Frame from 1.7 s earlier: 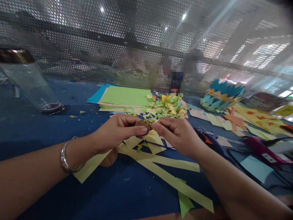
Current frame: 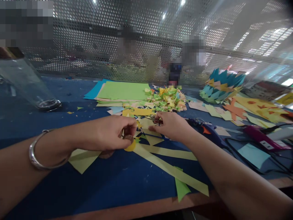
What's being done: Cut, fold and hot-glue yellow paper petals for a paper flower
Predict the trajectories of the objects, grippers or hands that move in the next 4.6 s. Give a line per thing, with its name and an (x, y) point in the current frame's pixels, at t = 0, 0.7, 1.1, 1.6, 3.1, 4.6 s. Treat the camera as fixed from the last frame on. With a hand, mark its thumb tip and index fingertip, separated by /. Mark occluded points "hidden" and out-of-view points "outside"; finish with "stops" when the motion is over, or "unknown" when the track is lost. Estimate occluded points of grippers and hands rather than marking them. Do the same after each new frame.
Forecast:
small thread snips: (156, 120) (156, 114) (161, 108) (167, 98) (150, 126) (111, 148)
small brown cardboard disc: (128, 139) (121, 141) stops
large brown cardboard disc: (106, 153) (106, 153) (106, 153) (106, 153) (106, 153) (100, 157)
pale yellow paper piece: (148, 126) (152, 128) (154, 115) (150, 95) (122, 97) (97, 85)
left hand: (130, 142)/(131, 140) (148, 126)/(144, 123) (145, 109)/(142, 102) (145, 104)/(138, 96) (129, 103)/(130, 105) (110, 92)/(111, 95)
right hand: (150, 128)/(158, 125) (153, 119)/(159, 122) (156, 111)/(162, 113) (158, 101)/(161, 106) (155, 130)/(157, 130) (103, 165)/(117, 145)

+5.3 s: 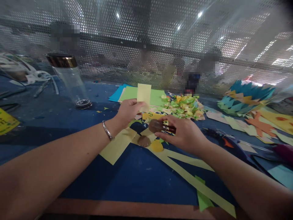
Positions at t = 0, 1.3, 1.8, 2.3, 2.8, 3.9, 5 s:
small thread snips: (167, 127) (176, 123) (180, 112) (182, 110) (176, 107) (172, 109) (173, 110)
large brown cardboard disc: (155, 126) (166, 117) (166, 117) (167, 118) (161, 112) stops
pale yellow paper piece: (144, 97) (164, 104) (163, 105) (167, 105) (162, 97) (166, 97) (173, 96)
left hand: (147, 103)/(145, 108) (166, 116)/(168, 121) (168, 115)/(171, 122) (170, 116)/(176, 112) (168, 111)/(168, 109) (171, 114)/(171, 112) (168, 115)/(168, 117)
right hand: (157, 133)/(159, 122) (167, 125)/(167, 109) (173, 114)/(173, 112) (172, 114)/(175, 118) (181, 105)/(176, 118) (176, 110)/(178, 125) (176, 109)/(182, 126)

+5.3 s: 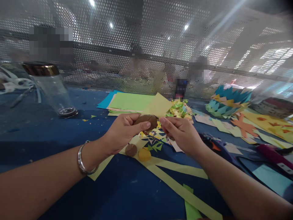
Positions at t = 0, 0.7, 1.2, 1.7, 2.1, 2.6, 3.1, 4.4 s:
small thread snips: (158, 119) (157, 121) hidden hidden hidden hidden (162, 124) (155, 121)
large brown cardboard disc: (147, 122) (146, 124) (147, 126) (148, 127) (148, 129) (148, 132) (149, 132) (149, 128)
pale yellow paper piece: (157, 106) (161, 111) (161, 115) (162, 119) (160, 117) (157, 132) (152, 144) (152, 144)
pale yellow paper circle: hidden hidden hidden hidden hidden hidden (145, 124) (146, 116)
left hand: (153, 124)/(154, 125) (153, 126)/(153, 124) (152, 129)/(154, 127) (152, 131)/(154, 129) (153, 133)/(154, 133) (152, 137)/(155, 136) (154, 135)/(153, 132) (152, 128)/(151, 129)
right hand: (160, 119)/(168, 134) (158, 122)/(168, 136) (157, 123)/(169, 138) (156, 123)/(167, 138) (157, 124)/(165, 138) (156, 124)/(167, 139) (153, 129)/(160, 135) (158, 122)/(163, 136)

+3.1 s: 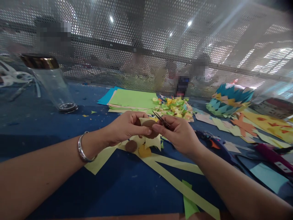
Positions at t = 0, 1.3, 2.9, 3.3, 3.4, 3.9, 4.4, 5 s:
small thread snips: (162, 121) (156, 117) (157, 121) (158, 117) (162, 113) (166, 117) (158, 114) (158, 115)
large brown cardboard disc: (149, 128) (149, 125) hidden (145, 124) (146, 123) (150, 122) (145, 116) (148, 119)
pale yellow paper circle: (146, 120) (147, 112) hidden hidden hidden hidden (147, 104) hidden
left hand: (154, 132)/(153, 128) (153, 124)/(151, 126) unknown
right hand: (153, 126)/(160, 132) (158, 119)/(163, 133) (158, 122)/(167, 136) (160, 118)/(166, 132) (158, 120)/(165, 129) (157, 121)/(160, 126) (162, 115)/(163, 130) (161, 117)/(164, 132)

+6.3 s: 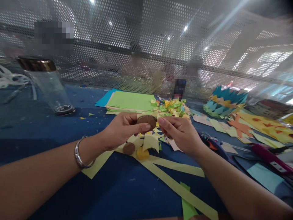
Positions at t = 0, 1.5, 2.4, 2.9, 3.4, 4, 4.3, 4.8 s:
large brown cardboard disc: (146, 123) (146, 129) (147, 124) (147, 126) (147, 127) (144, 127) (144, 127) (146, 131)
left hand: (152, 127)/(151, 129) (151, 134)/(149, 137) (152, 124)/(154, 126) (152, 128)/(153, 131) (153, 129)/(153, 133) (150, 129)/(150, 133) (149, 130)/(151, 132) (151, 136)/(150, 136)
right hand: (159, 119)/(168, 135) (157, 121)/(162, 133) (161, 118)/(161, 130) (157, 120)/(159, 134) (158, 120)/(162, 136) (157, 121)/(164, 137) (157, 123)/(164, 137) (158, 120)/(166, 135)

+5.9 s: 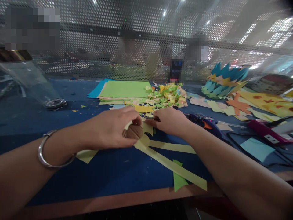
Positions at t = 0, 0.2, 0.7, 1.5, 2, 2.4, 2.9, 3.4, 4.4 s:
small thread snips: (151, 119) (152, 119) (151, 120) (152, 125) (154, 136) stops
large brown cardboard disc: (135, 132) (131, 126) (128, 129) (121, 134) (121, 134) (121, 134) hidden hidden hidden
pale yellow paper circle: (142, 142) (142, 142) (144, 142) (140, 118) (136, 113) (137, 115) (139, 115) (138, 113) (142, 116)
left hand: (134, 138)/(138, 127) (131, 131)/(137, 123) (143, 137)/(141, 132) (144, 114)/(139, 116) (142, 111)/(137, 114) (139, 111)/(142, 119) (146, 115)/(143, 117) (142, 117)/(141, 117) (139, 122)/(137, 124)
right hand: (147, 120)/(159, 124) (148, 120)/(159, 124) (149, 121)/(158, 124) (151, 125)/(158, 126) (144, 118)/(143, 114) (145, 116)/(146, 118) (145, 115)/(146, 113) (145, 115)/(146, 117) (147, 121)/(153, 121)

